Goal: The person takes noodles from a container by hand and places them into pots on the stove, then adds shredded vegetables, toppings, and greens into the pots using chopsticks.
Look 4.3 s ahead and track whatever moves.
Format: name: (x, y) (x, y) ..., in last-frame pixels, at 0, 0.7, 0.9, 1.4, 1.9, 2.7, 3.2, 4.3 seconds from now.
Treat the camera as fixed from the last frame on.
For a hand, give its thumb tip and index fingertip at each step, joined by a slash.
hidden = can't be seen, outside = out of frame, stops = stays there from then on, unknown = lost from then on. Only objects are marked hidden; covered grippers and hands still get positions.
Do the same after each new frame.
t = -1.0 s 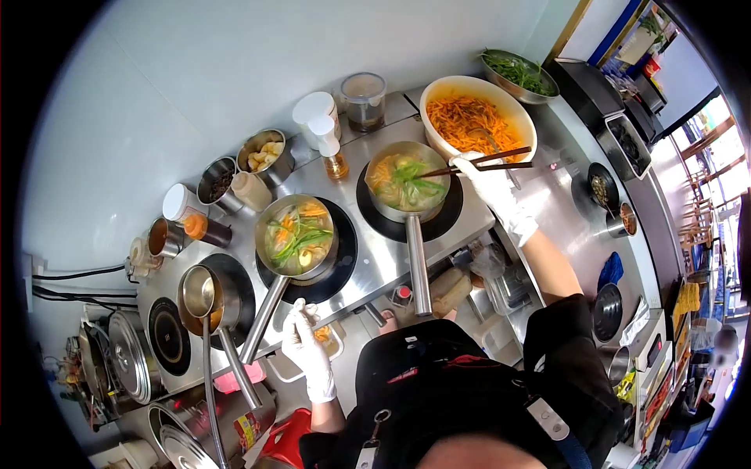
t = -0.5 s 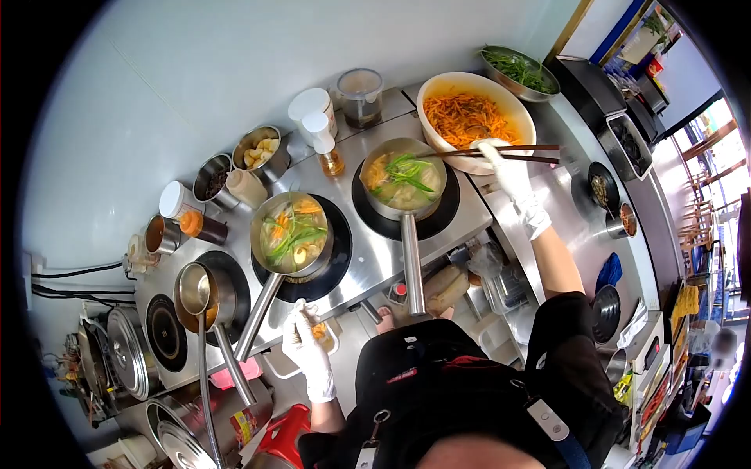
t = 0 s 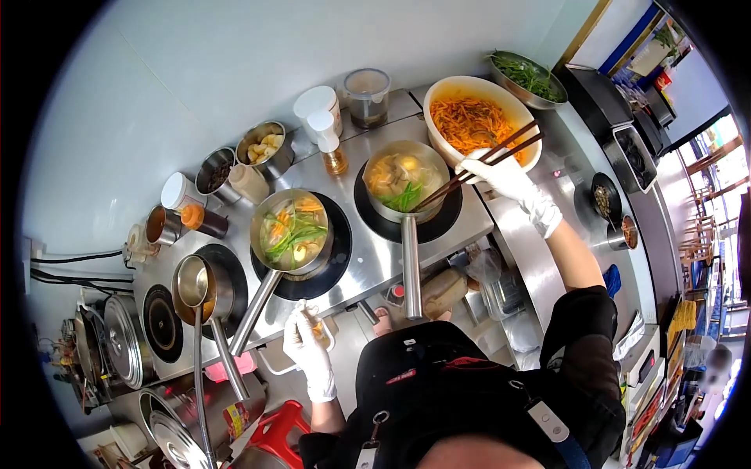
long dark wooden chopsticks: (475, 171) (464, 150) (472, 140) (488, 163) (481, 173) (361, 214) (341, 201) (521, 182)
left hand: (301, 315)/(302, 303) (303, 316)/(303, 304) (305, 312)/(306, 301) (307, 304)/(308, 293) (309, 306)/(310, 296) (269, 328)/(266, 317) (263, 336)/(249, 332) (252, 313)/(234, 301)
right hand: (466, 161)/(463, 168) (461, 134)/(462, 136) (470, 127)/(468, 131) (490, 158)/(484, 157) (472, 173)/(466, 173) (338, 221)/(335, 220) (327, 202)/(325, 201) (523, 181)/(516, 174)

